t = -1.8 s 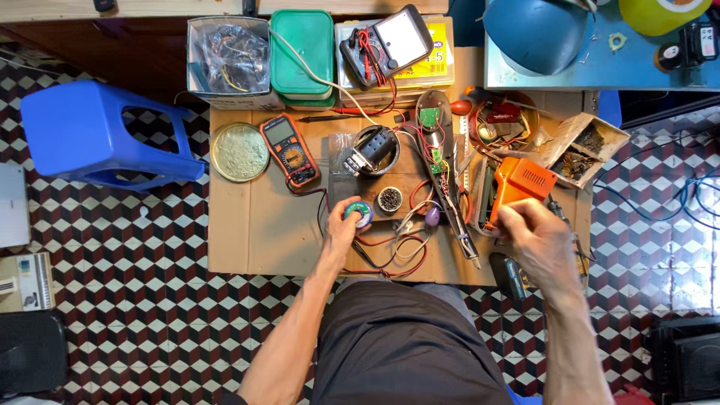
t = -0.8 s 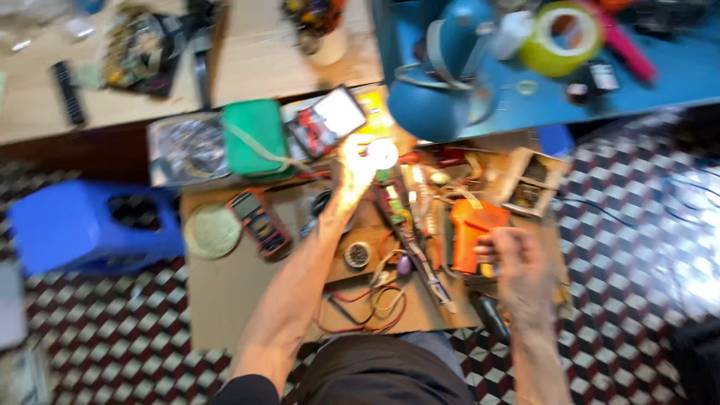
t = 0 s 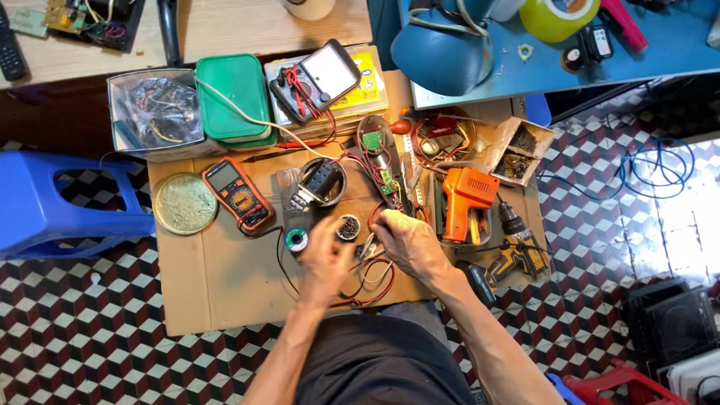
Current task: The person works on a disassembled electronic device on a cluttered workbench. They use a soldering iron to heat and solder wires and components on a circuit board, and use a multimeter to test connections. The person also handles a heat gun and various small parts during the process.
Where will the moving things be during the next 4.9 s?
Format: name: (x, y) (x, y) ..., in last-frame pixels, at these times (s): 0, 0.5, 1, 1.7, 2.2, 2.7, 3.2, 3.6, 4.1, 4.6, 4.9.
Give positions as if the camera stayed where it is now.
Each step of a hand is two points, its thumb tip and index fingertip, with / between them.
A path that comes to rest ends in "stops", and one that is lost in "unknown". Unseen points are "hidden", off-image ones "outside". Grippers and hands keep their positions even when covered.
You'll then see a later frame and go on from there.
orange soldering gun: (467, 194) (466, 196) (498, 202) (441, 250) (417, 273) stops
left hand: (344, 244)/(335, 228) (363, 219)/(363, 215) (372, 204)/(372, 203) (357, 221)/(354, 221) (345, 229)/(341, 228) stops
right hand: (376, 227)/(382, 225) (446, 214)/(463, 214) (468, 227)/(471, 217) (410, 267)/(423, 246) (402, 282)/(388, 267) (400, 285)/(390, 269) (396, 280)/(386, 264) stops

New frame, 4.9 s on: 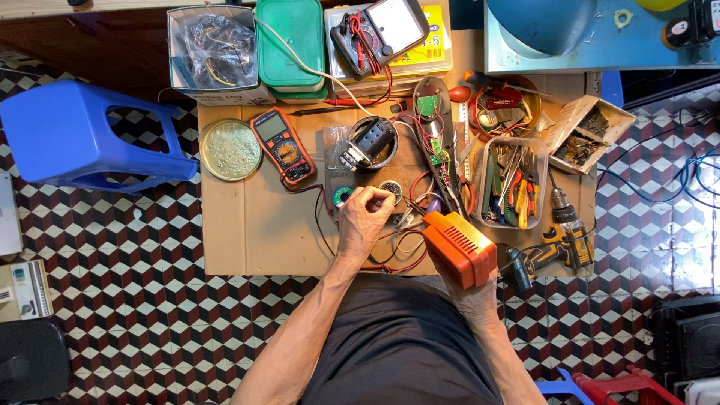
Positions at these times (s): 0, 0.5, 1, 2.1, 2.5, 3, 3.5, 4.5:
orange soldering gun: (460, 249) (459, 248) (459, 249) (511, 228) (442, 210) (437, 207) (496, 229) (533, 183)
short piece of solder wire: hidden hidden hidden (411, 205) (379, 209) (380, 209) (388, 215) (378, 219)
left hand: (392, 199)/(388, 199) (392, 200)/(388, 201) (393, 200)/(389, 199) (391, 208)/(393, 200) (366, 225)/(369, 218) (365, 222)/(372, 216) (366, 219)/(371, 210) (370, 122)/(367, 118)
right hand: (438, 255)/(433, 235) (435, 254)/(434, 234) (436, 254)/(433, 235) (489, 232)/(474, 231) (421, 223)/(423, 220) (415, 225)/(422, 221) (461, 238)/(463, 235) (500, 196)/(490, 194)

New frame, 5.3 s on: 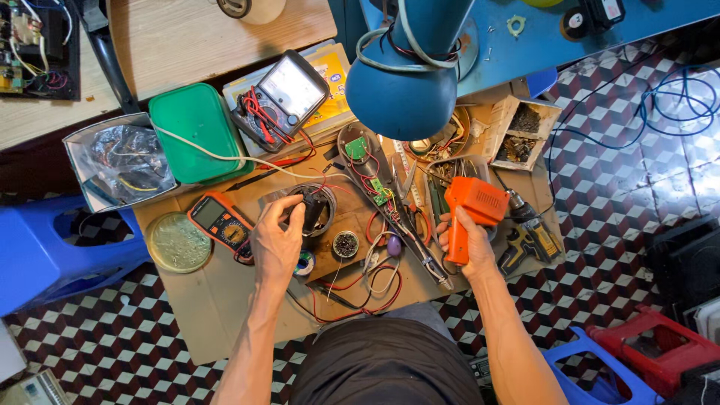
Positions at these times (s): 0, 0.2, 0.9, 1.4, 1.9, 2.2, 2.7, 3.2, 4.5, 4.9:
orange soldering gun: (474, 206) (456, 196) (443, 188) (449, 188) stops
opened device housing with green circuit boards: (380, 192) (380, 192) (380, 192) (374, 181) (383, 186) (381, 180) (401, 187) (406, 182) (395, 175) (385, 165)
left hand: (300, 206)/(297, 197) (307, 205)/(302, 197) (203, 205)/(207, 200) (273, 218)/(271, 212) (258, 115)/(236, 96) (248, 147)/(239, 136) (278, 214)/(273, 206) (271, 207)/(269, 207) (336, 250)/(338, 251) (335, 250)/(343, 247)
right hand: (462, 211)/(447, 217) (443, 199)/(431, 206) (422, 202)/(431, 191) (377, 209)/(397, 174) (376, 219)/(408, 188) (378, 218)/(410, 183) (392, 219)/(427, 185) (394, 217)/(430, 183) (390, 211)/(423, 172) (383, 203)/(416, 161)

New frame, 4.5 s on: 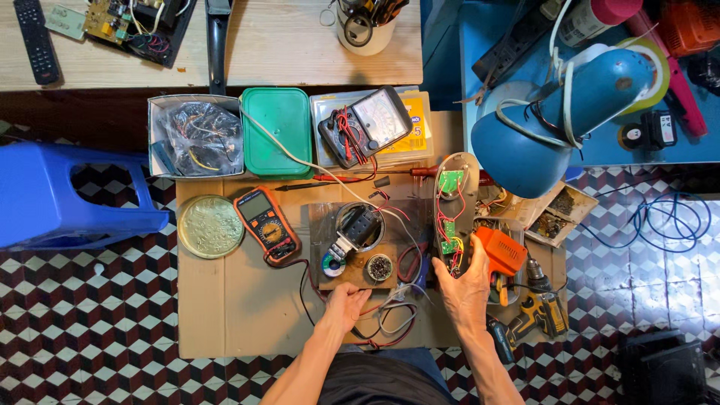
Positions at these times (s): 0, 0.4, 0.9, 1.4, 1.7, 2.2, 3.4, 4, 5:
opened device housing with green circuit boards: (451, 230) (446, 219) (440, 198) (446, 193) (441, 189) (452, 184) (452, 200) (451, 198) (430, 170)
black analog multimeter with red leads: (364, 127) (364, 127) (364, 127) (364, 127) (364, 127) (369, 120) (364, 145) (369, 169) (371, 158)
left hand: (357, 281)/(359, 282) (357, 281)/(363, 280) (356, 276)/(362, 277) (344, 295)/(345, 285) (350, 265)/(354, 256) (375, 124)/(350, 90) (387, 99)/(376, 100) (408, 132)/(391, 122) (370, 191)/(367, 126)
right hand: (435, 261)/(475, 234) (432, 252)/(472, 222) (433, 235)/(471, 202) (439, 231)/(477, 200) (432, 227)/(472, 198) (438, 221)/(475, 196) (446, 240)/(479, 222) (443, 238)/(467, 225) (417, 207)/(447, 180)

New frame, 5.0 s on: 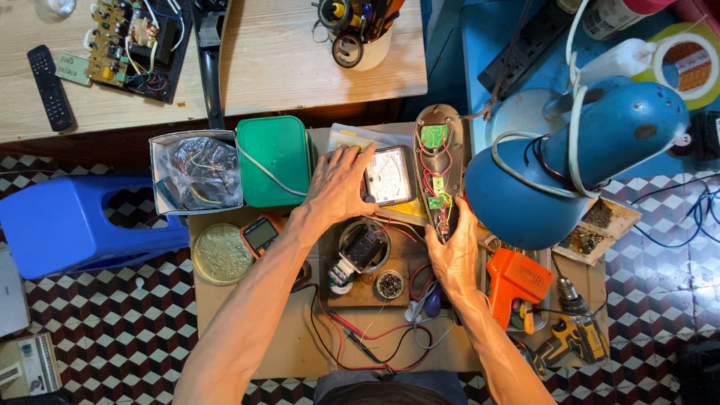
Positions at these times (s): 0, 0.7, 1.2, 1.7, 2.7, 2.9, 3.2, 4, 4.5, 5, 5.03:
black analog multimeter with red leads: (375, 177) (361, 177) stops
white power cord: (287, 189) (287, 189) (302, 212) (309, 215) (308, 214) (310, 216) (310, 218) (304, 211) stops
left hand: (376, 212)/(368, 143) (356, 193)/(343, 171) (380, 237)/(369, 218) (399, 242)/(403, 228) (402, 242)/(403, 231) (404, 258)/(401, 240) (415, 263)/(417, 242) (397, 314)/(388, 315) (368, 227)/(366, 218) (395, 217)/(395, 215) (396, 217)/(397, 215)
right hand: (429, 227)/(460, 197) (420, 236)/(450, 201) (421, 234)/(455, 193) (452, 265)/(461, 248) (414, 237)/(411, 231) (429, 238)/(421, 234) (433, 253)/(424, 247) (424, 224)/(419, 223) (390, 219)/(395, 213) (400, 230)/(400, 224) (404, 229)/(403, 223)

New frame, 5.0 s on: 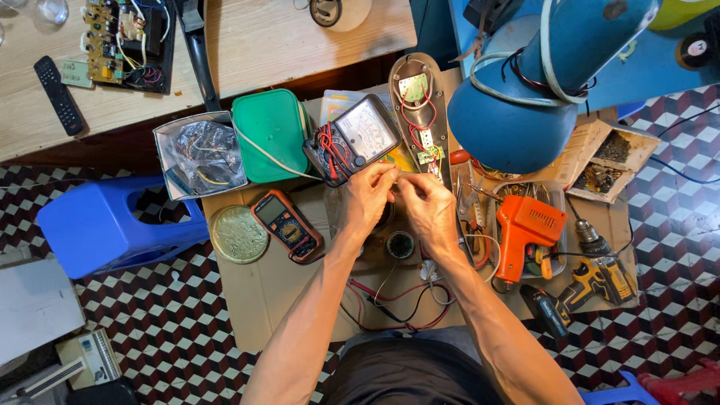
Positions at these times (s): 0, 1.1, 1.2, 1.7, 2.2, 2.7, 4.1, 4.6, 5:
opened device housing with green circuit boards: (426, 139) (427, 141) (427, 141) (424, 146) (422, 147) (421, 140) (405, 143) stops
black analog multimeter with red leads: (352, 139) (352, 139) (352, 139) (352, 139) (352, 139) (359, 131) (266, 137) stops
left hand: (396, 172)/(398, 171) (404, 168)/(404, 162) (405, 167)/(405, 163) (408, 166)/(406, 164) (398, 166)/(393, 164) (374, 158)/(358, 116) (380, 164)/(374, 170) (377, 155)/(378, 168) (387, 161)/(374, 173)
right hand: (404, 181)/(403, 177) (427, 184)/(459, 150) (422, 188)/(456, 144) (412, 193)/(447, 155) (416, 196)/(448, 152) (417, 187)/(446, 149) (407, 192)/(434, 149) (408, 200)/(439, 153) (414, 205)/(445, 162)

